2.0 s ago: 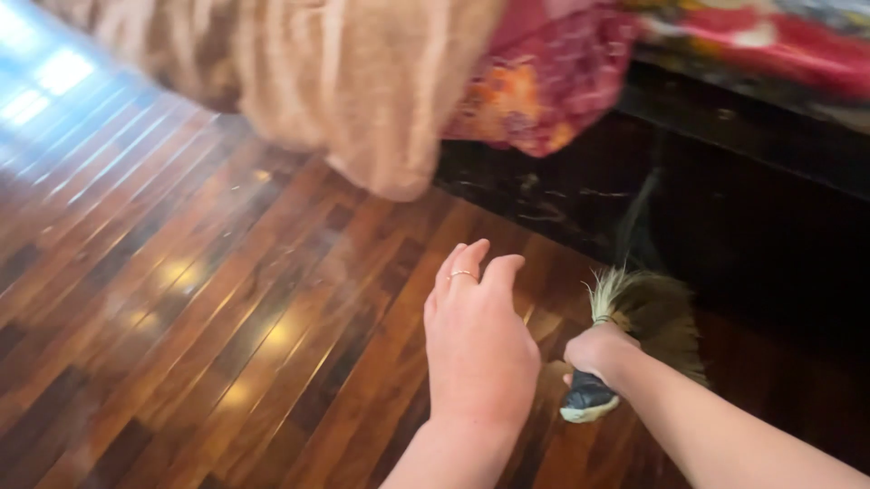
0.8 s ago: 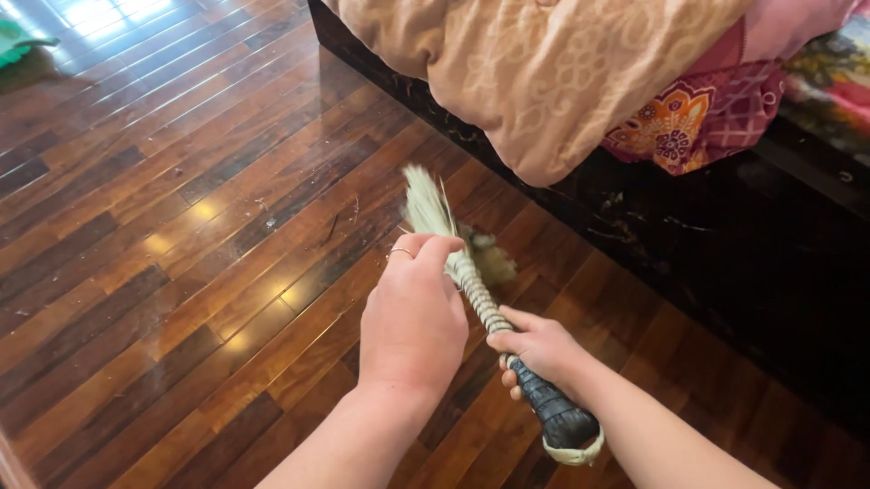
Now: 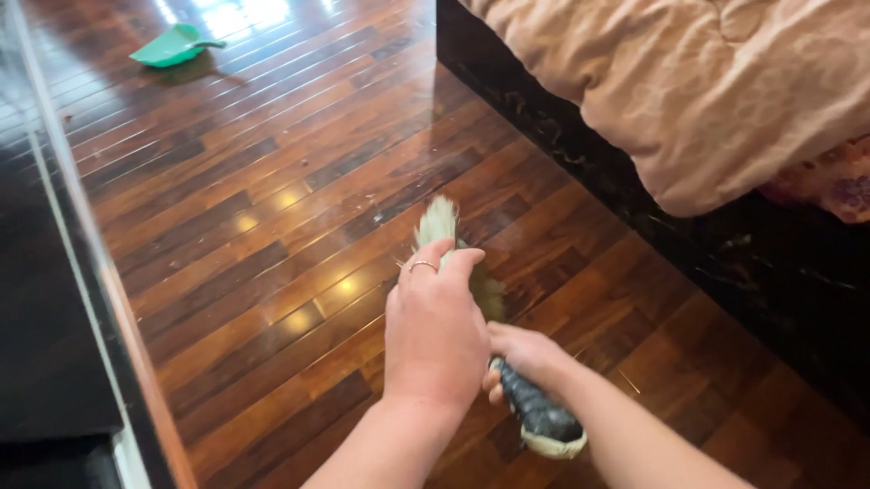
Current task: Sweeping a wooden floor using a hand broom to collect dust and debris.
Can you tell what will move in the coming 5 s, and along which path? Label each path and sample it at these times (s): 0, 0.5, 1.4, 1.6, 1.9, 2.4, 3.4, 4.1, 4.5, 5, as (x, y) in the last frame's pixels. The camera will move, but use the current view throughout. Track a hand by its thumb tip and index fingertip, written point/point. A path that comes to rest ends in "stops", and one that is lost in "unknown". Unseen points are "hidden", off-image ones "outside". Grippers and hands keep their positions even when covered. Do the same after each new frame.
straw hand broom with black grip: (487, 310) (616, 323) (405, 290) (484, 294) (469, 375) (269, 353) (270, 296) (347, 328) (328, 381) (409, 278)
left hand: (453, 299)/(475, 255) (396, 313)/(412, 263) (265, 368)/(287, 332) (215, 371)/(262, 316) (207, 397)/(239, 355) (118, 454)/(141, 413) outside outside (102, 486)/(80, 441) (171, 473)/(146, 439)
right hand: (467, 340)/(480, 343) (621, 362)/(632, 338) (413, 321)/(421, 310) (499, 323)/(509, 331) (473, 409)/(482, 415) (288, 402)/(282, 378) (312, 305)/(291, 298) (395, 328)/(379, 321) (388, 360)/(372, 358) (455, 262)/(447, 253)

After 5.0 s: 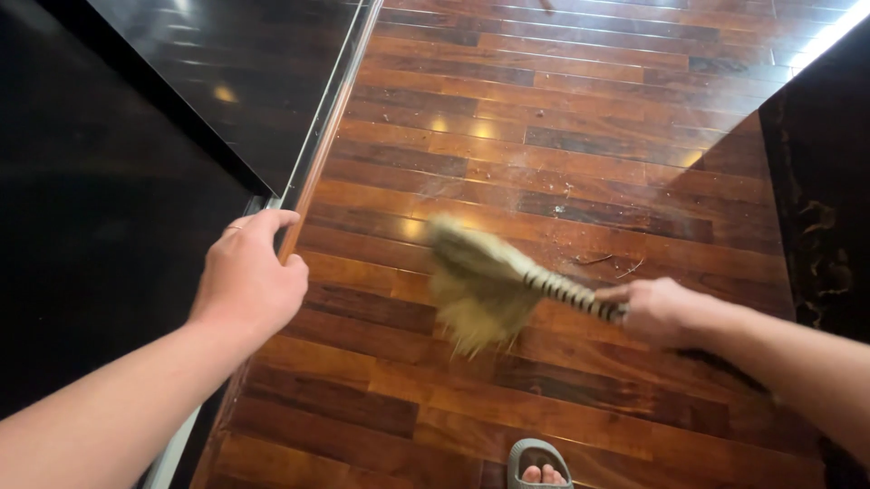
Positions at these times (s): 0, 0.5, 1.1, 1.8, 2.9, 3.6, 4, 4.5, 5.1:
straw hand broom with black grip: (551, 285) (361, 355) (358, 328) (412, 147) (470, 76) (440, 107) (390, 110) (412, 25) outside
left hand: (291, 259)/(295, 222) (171, 285)/(175, 233) (192, 244)/(207, 204) (278, 98)/(288, 70) outside (323, 7)/outside outside outside outside
right hand: (608, 311)/(603, 296) (408, 376)/(400, 363) (410, 339)/(389, 329) (438, 164)/(424, 168) (500, 101)/(495, 102) (466, 126)/(460, 128) (418, 125)/(402, 134) (433, 32)/(428, 43) (519, 9)/(519, 17)

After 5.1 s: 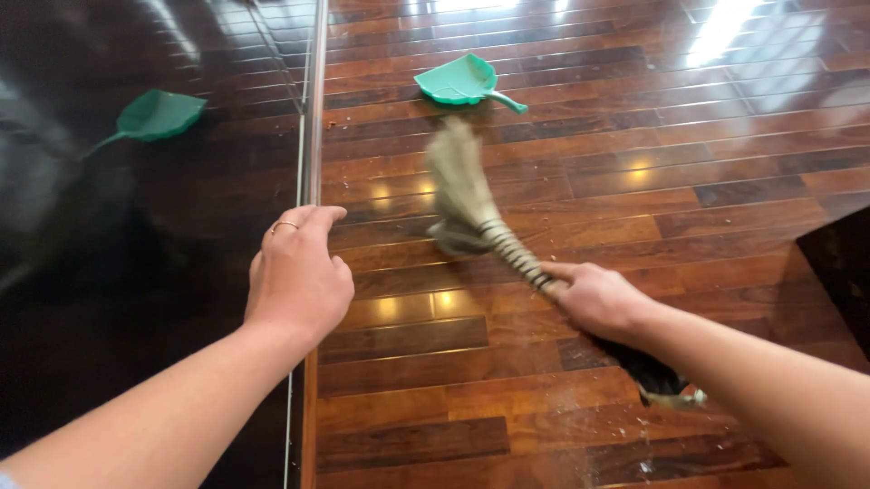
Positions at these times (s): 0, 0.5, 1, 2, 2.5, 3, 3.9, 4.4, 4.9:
straw hand broom with black grip: (511, 250) outside (631, 340) (563, 241) (469, 354) (480, 249) (438, 124) (402, 160) (560, 98)
green leaf-shaped dustpan: (459, 82) (459, 82) (459, 82) (459, 82) (459, 82) (459, 82) (459, 82) (459, 82) (475, 59)
left hand: (329, 261)/(340, 216) (390, 340)/(411, 281) (486, 282)/(502, 238) (429, 179)/(440, 118) (392, 173)/(410, 121) (345, 164)/(363, 114) (358, 88)/(373, 51) (378, 40)/outside (422, 35)/outside
right hand: (542, 292)/(532, 276) outside (707, 376)/(680, 370) (599, 285)/(584, 265) (535, 390)/(500, 368) (533, 288)/(516, 276) (469, 150)/(457, 145) (438, 168)/(419, 172) (607, 111)/(579, 115)

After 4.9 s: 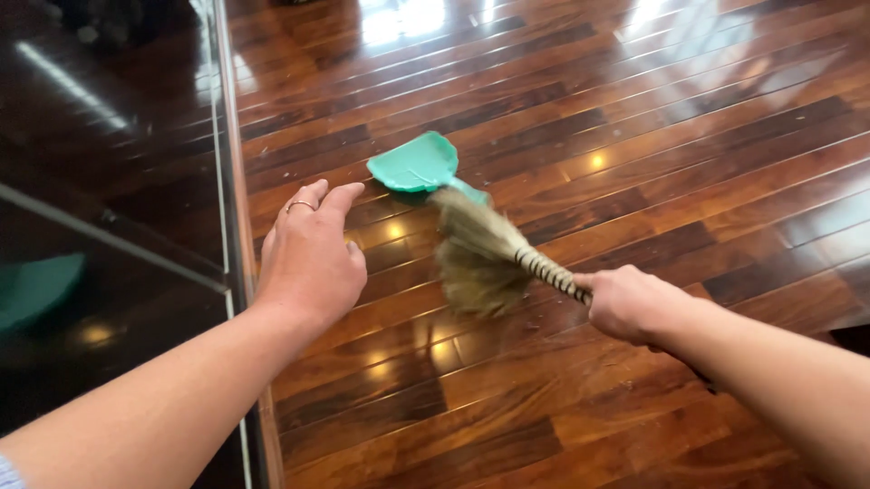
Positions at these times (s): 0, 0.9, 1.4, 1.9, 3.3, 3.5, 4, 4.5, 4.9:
straw hand broom with black grip: (538, 268) (556, 354) (773, 90) hidden hidden hidden hidden hidden outside
green leaf-shaped dustpan: (417, 164) (441, 152) (441, 152) (441, 152) hidden hidden hidden hidden hidden
left hand: (346, 246)/(356, 187) (409, 226)/(433, 162) outside unknown
right hand: (606, 299)/(564, 279) (627, 393)/(588, 371) (800, 150)/(800, 170) unknown

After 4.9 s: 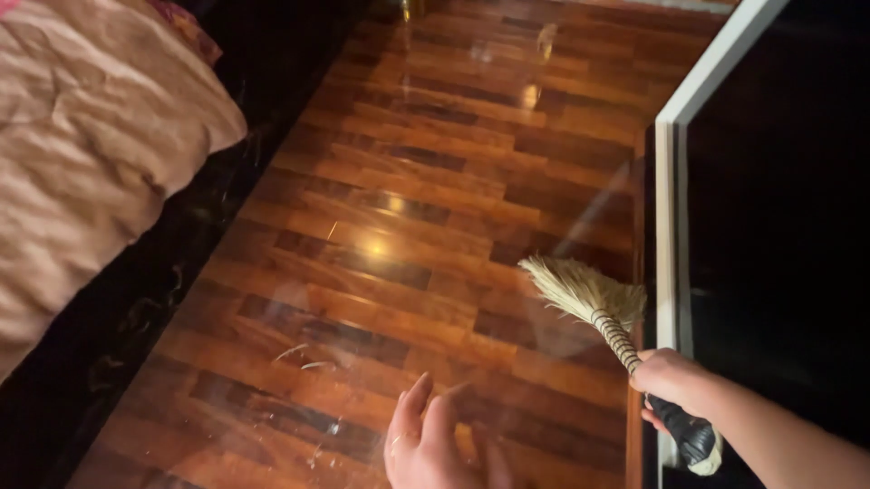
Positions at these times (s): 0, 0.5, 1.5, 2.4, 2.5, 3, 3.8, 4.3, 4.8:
straw hand broom with black grip: (618, 340) outside outside outside outside outside outside outside outside
left hand: (482, 437)/(471, 397) outside outside outside outside outside outside outside outside
right hand: (642, 383)/(626, 373) outside outside outside outside outside outside outside outside

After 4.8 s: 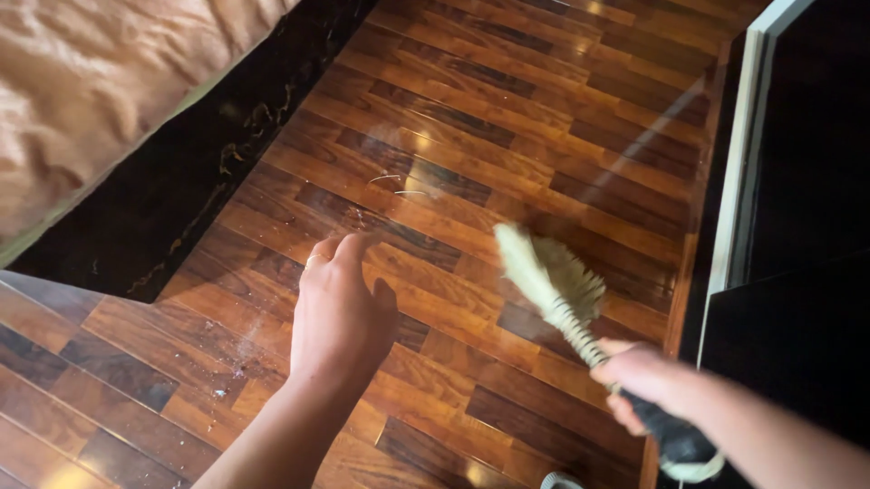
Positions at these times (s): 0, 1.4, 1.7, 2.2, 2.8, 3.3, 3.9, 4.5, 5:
straw hand broom with black grip: (578, 337) (474, 223) (367, 278) (431, 244) (457, 271) (403, 275) (493, 254) (314, 315) (484, 198)
left hand: (374, 287)/(376, 240) (355, 342)/(342, 317) (307, 343)/(288, 312) (286, 347)/(273, 314) (350, 326)/(342, 297) (350, 325)/(342, 295) (336, 324)/(326, 290) (280, 347)/(264, 316) (339, 301)/(323, 265)
right hand: (598, 379)/(599, 342) (490, 268)/(490, 231) (417, 320)/(396, 282) (478, 306)/(471, 265) (490, 335)/(485, 298) (462, 337)/(450, 299) (511, 311)/(514, 275) (397, 339)/(368, 310) (513, 264)/(517, 225)

